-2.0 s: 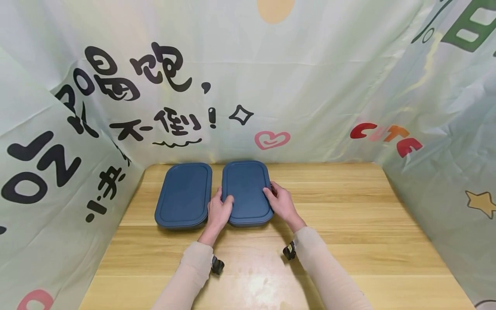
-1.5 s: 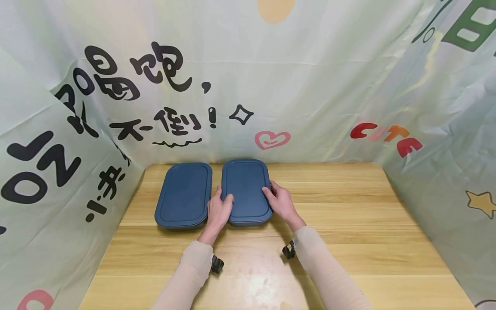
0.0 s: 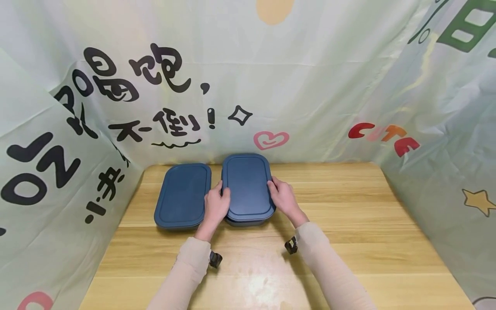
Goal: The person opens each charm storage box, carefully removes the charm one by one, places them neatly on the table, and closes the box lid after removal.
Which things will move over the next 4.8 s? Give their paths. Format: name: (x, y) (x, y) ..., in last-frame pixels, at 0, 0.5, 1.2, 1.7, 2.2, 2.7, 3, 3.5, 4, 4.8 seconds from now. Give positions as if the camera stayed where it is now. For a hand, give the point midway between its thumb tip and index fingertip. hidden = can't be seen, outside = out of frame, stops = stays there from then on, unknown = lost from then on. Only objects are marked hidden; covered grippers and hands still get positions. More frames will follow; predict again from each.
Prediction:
dark blue box lid: (248, 185) (250, 185) (255, 184) (259, 183) (262, 185) (264, 186) (266, 186) (269, 189) (271, 190) (275, 193)
left hand: (227, 184) (229, 181) (235, 177) (243, 177) (249, 177) (254, 177) (258, 177) (264, 178) (268, 178) (274, 180)
right hand: (274, 179) (276, 178) (280, 179) (282, 181) (283, 184) (284, 177) (283, 169) (273, 159) (265, 158) (270, 165)

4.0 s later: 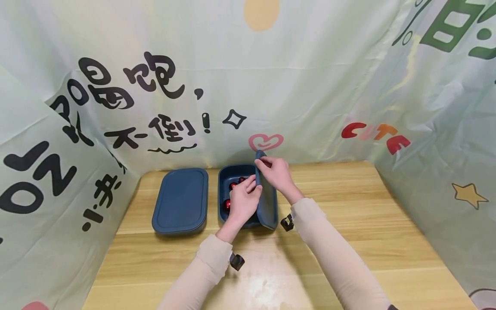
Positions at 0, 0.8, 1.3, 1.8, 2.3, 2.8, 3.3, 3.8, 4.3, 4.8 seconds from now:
dark blue box lid: (267, 191) (271, 194) (274, 196) (279, 195) (283, 194) (289, 195) (294, 199) (296, 203) (296, 207) (295, 209)
left hand: (263, 179) (269, 181) (274, 182) (275, 184) (284, 198) (300, 211) (305, 218) (306, 222) (307, 226) (306, 228)
right hand: (260, 160) (265, 166) (271, 168) (279, 166) (295, 170) (306, 174) (315, 177) (319, 186) (320, 190) (317, 194)

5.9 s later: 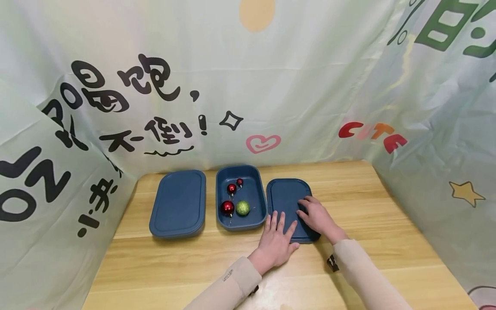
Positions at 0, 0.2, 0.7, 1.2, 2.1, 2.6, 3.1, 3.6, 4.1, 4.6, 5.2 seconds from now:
dark blue box lid: (293, 209) (294, 209) (304, 206) (316, 202) (324, 193) stops
left hand: (304, 234) (303, 233) (312, 228) (326, 223) unknown
right hand: (303, 207) (304, 206) (314, 205) (326, 199) (334, 190) (333, 189) (334, 189) (331, 185) (310, 177) (288, 176) (261, 179)

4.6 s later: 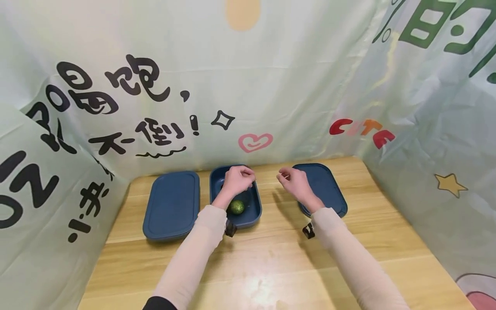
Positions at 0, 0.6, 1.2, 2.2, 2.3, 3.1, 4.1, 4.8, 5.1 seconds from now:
left hand: (259, 176) (227, 177) (198, 179) (153, 195) (150, 197) (151, 206) stops
right hand: (282, 174) (255, 177) (232, 181) (210, 190) (207, 190) (199, 197) (200, 203) (197, 204) (196, 205)

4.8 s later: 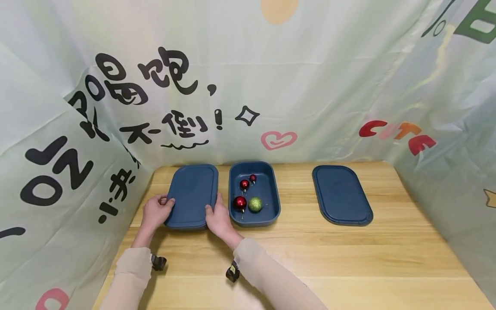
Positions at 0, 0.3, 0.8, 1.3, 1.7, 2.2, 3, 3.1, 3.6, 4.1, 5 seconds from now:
dark blue box lid: (191, 195) (192, 196) (192, 196) (193, 195) (192, 195) (192, 195) (197, 186) (200, 185) (219, 180) (236, 179) (257, 177)
left hand: (174, 198) (174, 198) (174, 198) (174, 199) (173, 199) (173, 197) (177, 189) (180, 189) (198, 183) (216, 181) (238, 178)
right hand: (217, 198) (215, 200) (214, 201) (215, 200) (215, 200) (216, 199) (223, 188) (226, 187) (245, 182) (262, 182) (284, 182)

